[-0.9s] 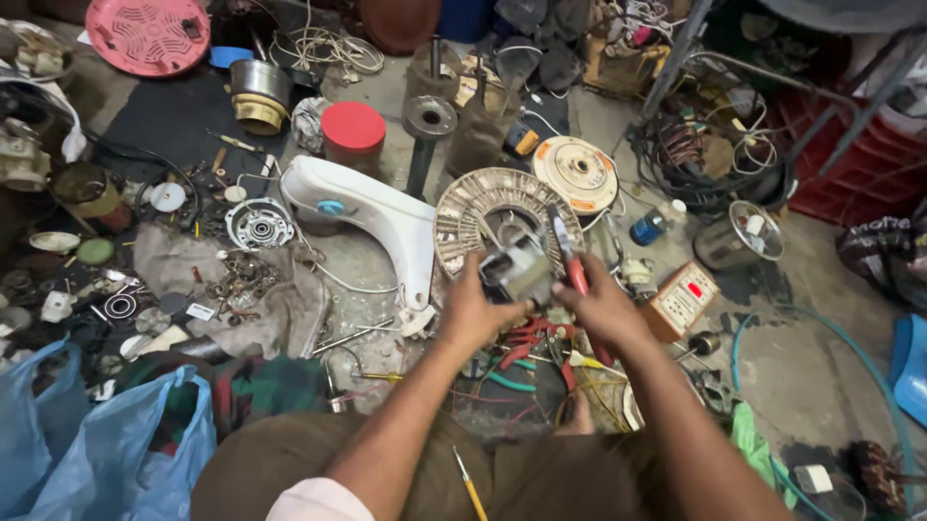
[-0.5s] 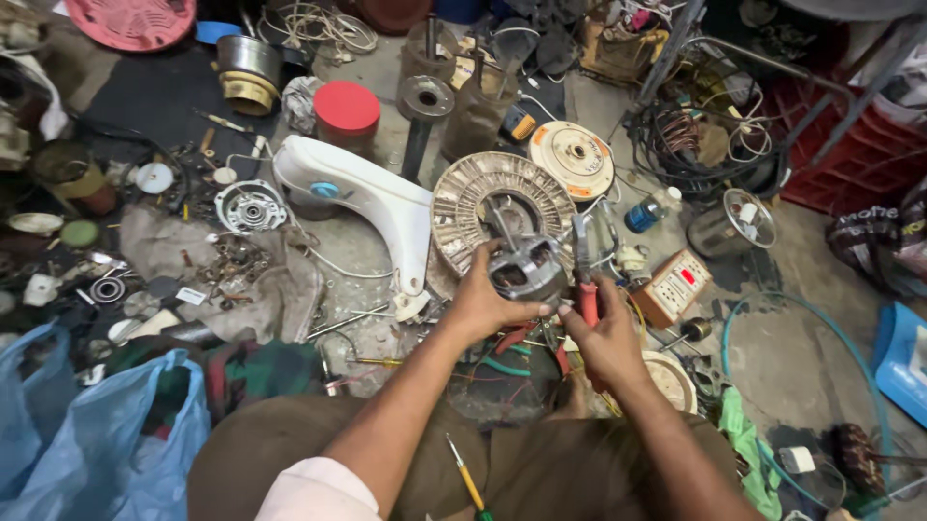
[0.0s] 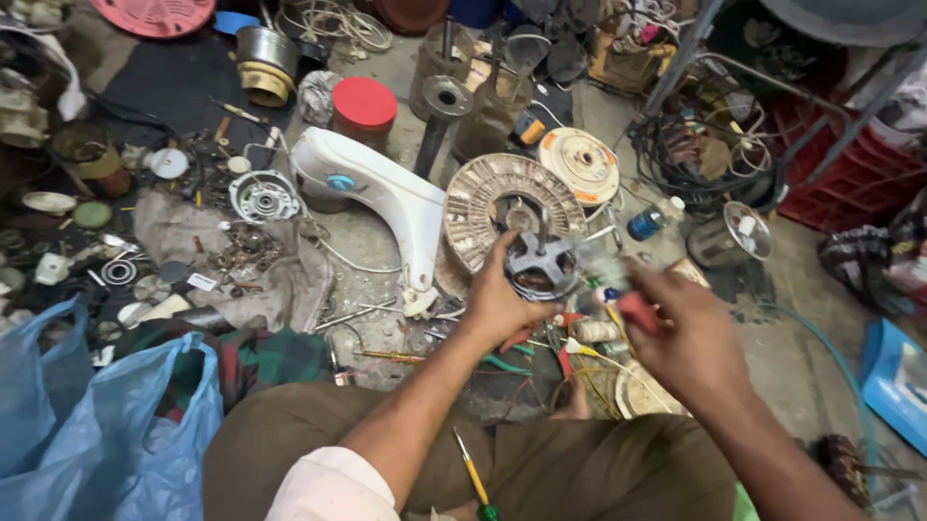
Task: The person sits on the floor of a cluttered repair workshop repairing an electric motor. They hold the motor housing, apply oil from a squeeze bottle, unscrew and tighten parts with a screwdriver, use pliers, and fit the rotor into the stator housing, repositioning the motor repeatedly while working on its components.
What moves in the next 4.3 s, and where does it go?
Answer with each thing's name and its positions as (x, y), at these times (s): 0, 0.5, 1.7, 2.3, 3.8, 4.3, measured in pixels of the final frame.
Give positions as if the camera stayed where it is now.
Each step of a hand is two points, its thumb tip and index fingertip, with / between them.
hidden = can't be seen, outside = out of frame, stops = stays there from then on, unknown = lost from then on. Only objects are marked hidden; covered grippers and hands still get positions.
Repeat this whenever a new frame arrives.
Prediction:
small metal electric motor: (540, 266) (546, 272) (555, 275) (566, 281) (507, 250) (472, 251)
large red-handled pliers: (626, 301) (633, 256) (552, 510) stops
left hand: (561, 307)/(516, 229) (567, 315)/(508, 218) (566, 320)/(515, 218) (581, 323)/(523, 226) (492, 236)/(483, 237) (463, 245)/(461, 240)
right hand: (620, 314)/(622, 263) (644, 281)/(635, 244) (629, 285)/(640, 246) (599, 211)/(593, 214) (590, 371)/(582, 361) (549, 406)/(546, 391)

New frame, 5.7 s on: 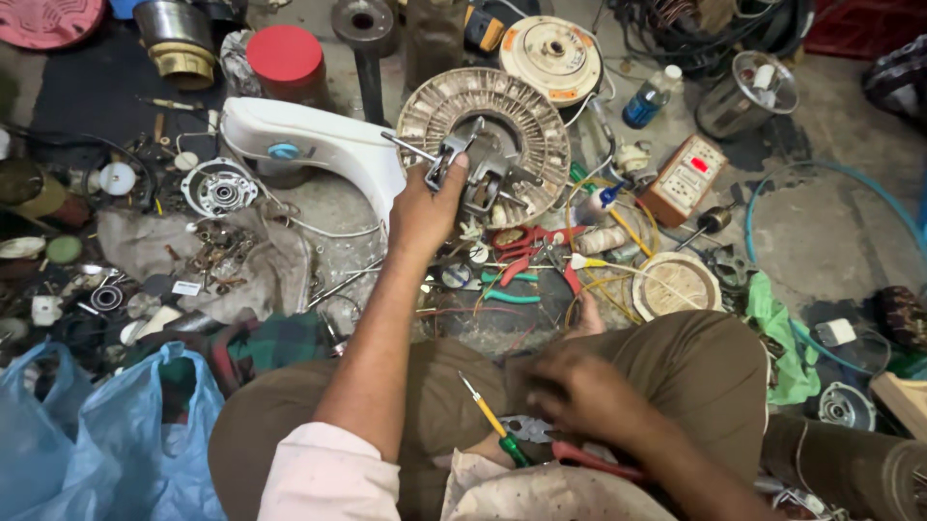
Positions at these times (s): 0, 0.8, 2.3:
green and yellow screwdriver: (494, 423) (533, 365) (557, 213)
left hand: (460, 161)/(430, 169) (465, 181)/(455, 132) (483, 194)/(463, 124)
right hand: (538, 402)/(533, 370) (531, 335)/(528, 328) (570, 215)/(544, 222)

